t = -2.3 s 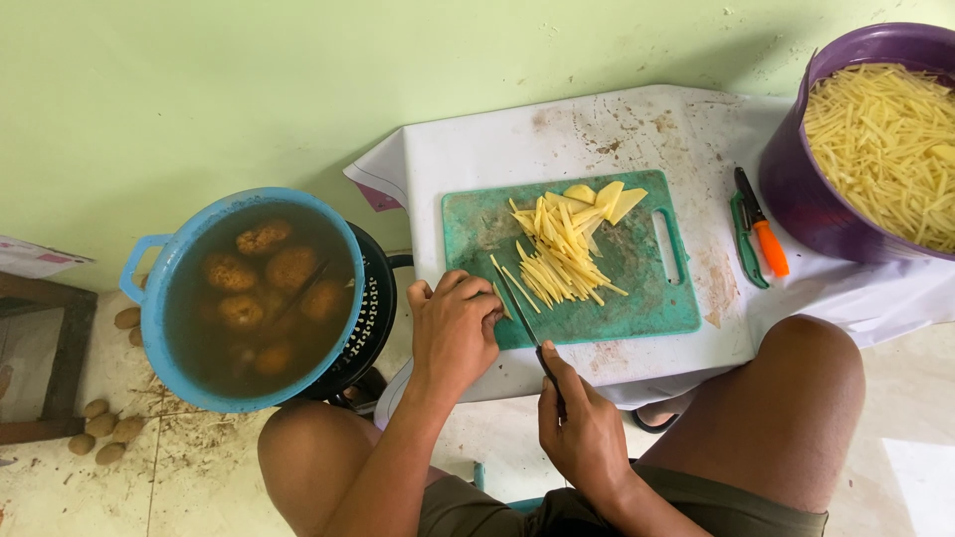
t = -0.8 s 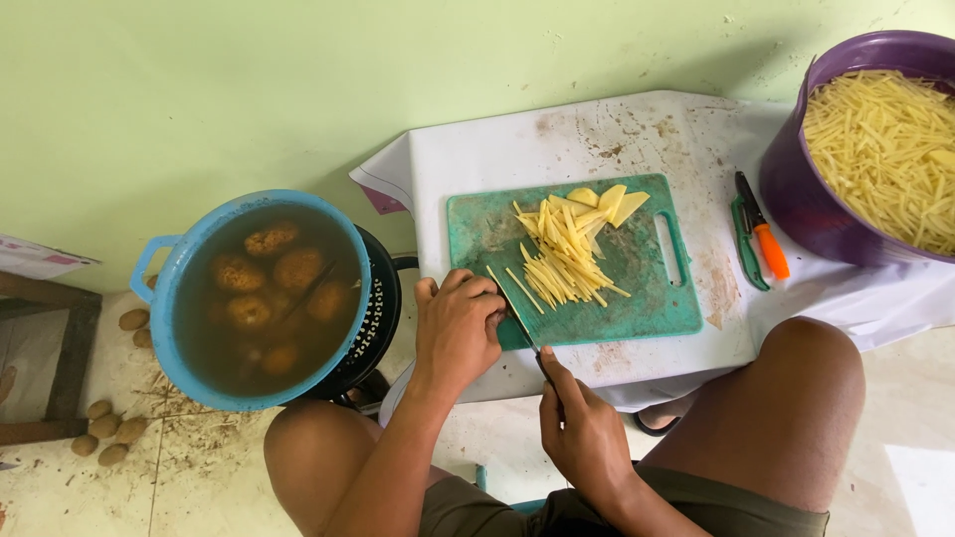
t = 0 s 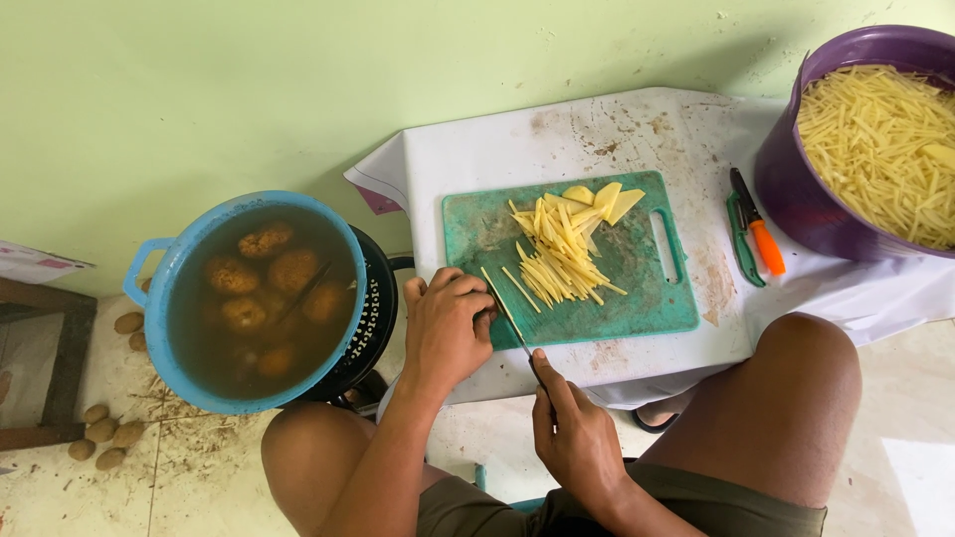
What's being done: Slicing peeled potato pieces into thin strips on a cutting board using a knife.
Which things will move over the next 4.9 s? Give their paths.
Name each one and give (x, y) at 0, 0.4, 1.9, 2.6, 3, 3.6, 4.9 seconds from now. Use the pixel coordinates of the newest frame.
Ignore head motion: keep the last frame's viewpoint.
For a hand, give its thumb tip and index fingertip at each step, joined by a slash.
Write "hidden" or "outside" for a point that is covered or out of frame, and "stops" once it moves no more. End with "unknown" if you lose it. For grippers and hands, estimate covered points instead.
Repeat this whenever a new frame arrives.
black-handled kitchen knife: (524, 345) (522, 344) (520, 337) (571, 308) (562, 318) (556, 326) (668, 275)
left hand: (479, 317)/(491, 314) (484, 315)/(490, 309) (480, 312)/(489, 308) (486, 296)/(487, 289) (553, 331)/(536, 304) (542, 320)/(519, 261) (554, 238)/(548, 221)
right hand: (544, 398)/(541, 354) (545, 397)/(540, 354) (539, 390)/(532, 347) (604, 351)/(592, 318) (591, 361)/(580, 329) (590, 371)/(579, 341) (681, 328)/(688, 298)

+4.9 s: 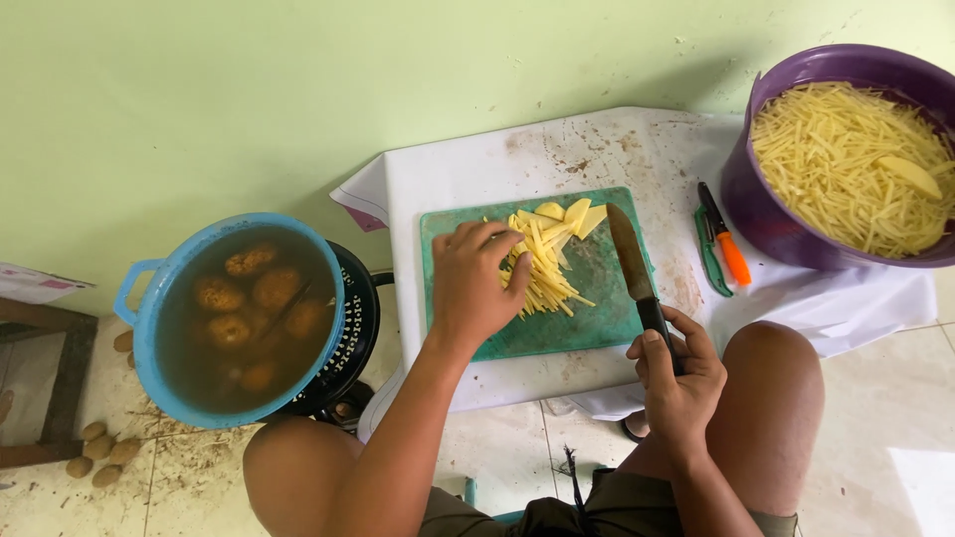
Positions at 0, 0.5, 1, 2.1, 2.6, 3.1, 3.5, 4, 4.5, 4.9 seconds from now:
black-handled kitchen knife: (640, 288) (655, 291) (648, 294) (518, 353) (511, 358) (508, 360) (507, 361) (498, 354) stops
peeled potato slice: (549, 210) (564, 210) (578, 210) (470, 324) (471, 323) (473, 325) stops
left hand: (527, 255)/(521, 238) (566, 226)/(574, 225) (595, 211)/(588, 211) (463, 339)/(458, 319) (458, 337)/(464, 333) stops
right hand: (653, 340)/(660, 310) (668, 341)/(668, 312) (664, 342)/(662, 313) (543, 397)/(541, 360) (537, 403)/(533, 364) (533, 402)/(519, 367) (535, 402)/(519, 367) (524, 391)/(508, 355) (526, 394)/(518, 359) (522, 389)/(510, 354)

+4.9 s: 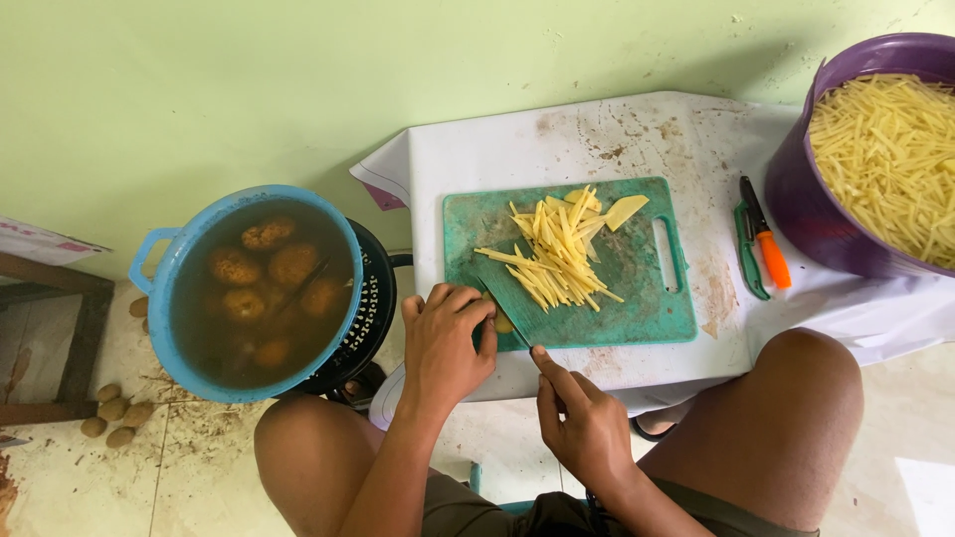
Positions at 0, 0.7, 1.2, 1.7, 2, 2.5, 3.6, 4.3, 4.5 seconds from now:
right hand: (551, 384)/(540, 347) (552, 388)/(543, 352) (556, 400)/(547, 365) (553, 401)/(543, 364) (553, 398)/(542, 361) (559, 405)/(551, 369) (555, 387)/(548, 353) (545, 394)/(536, 360) (546, 394)/(537, 360)

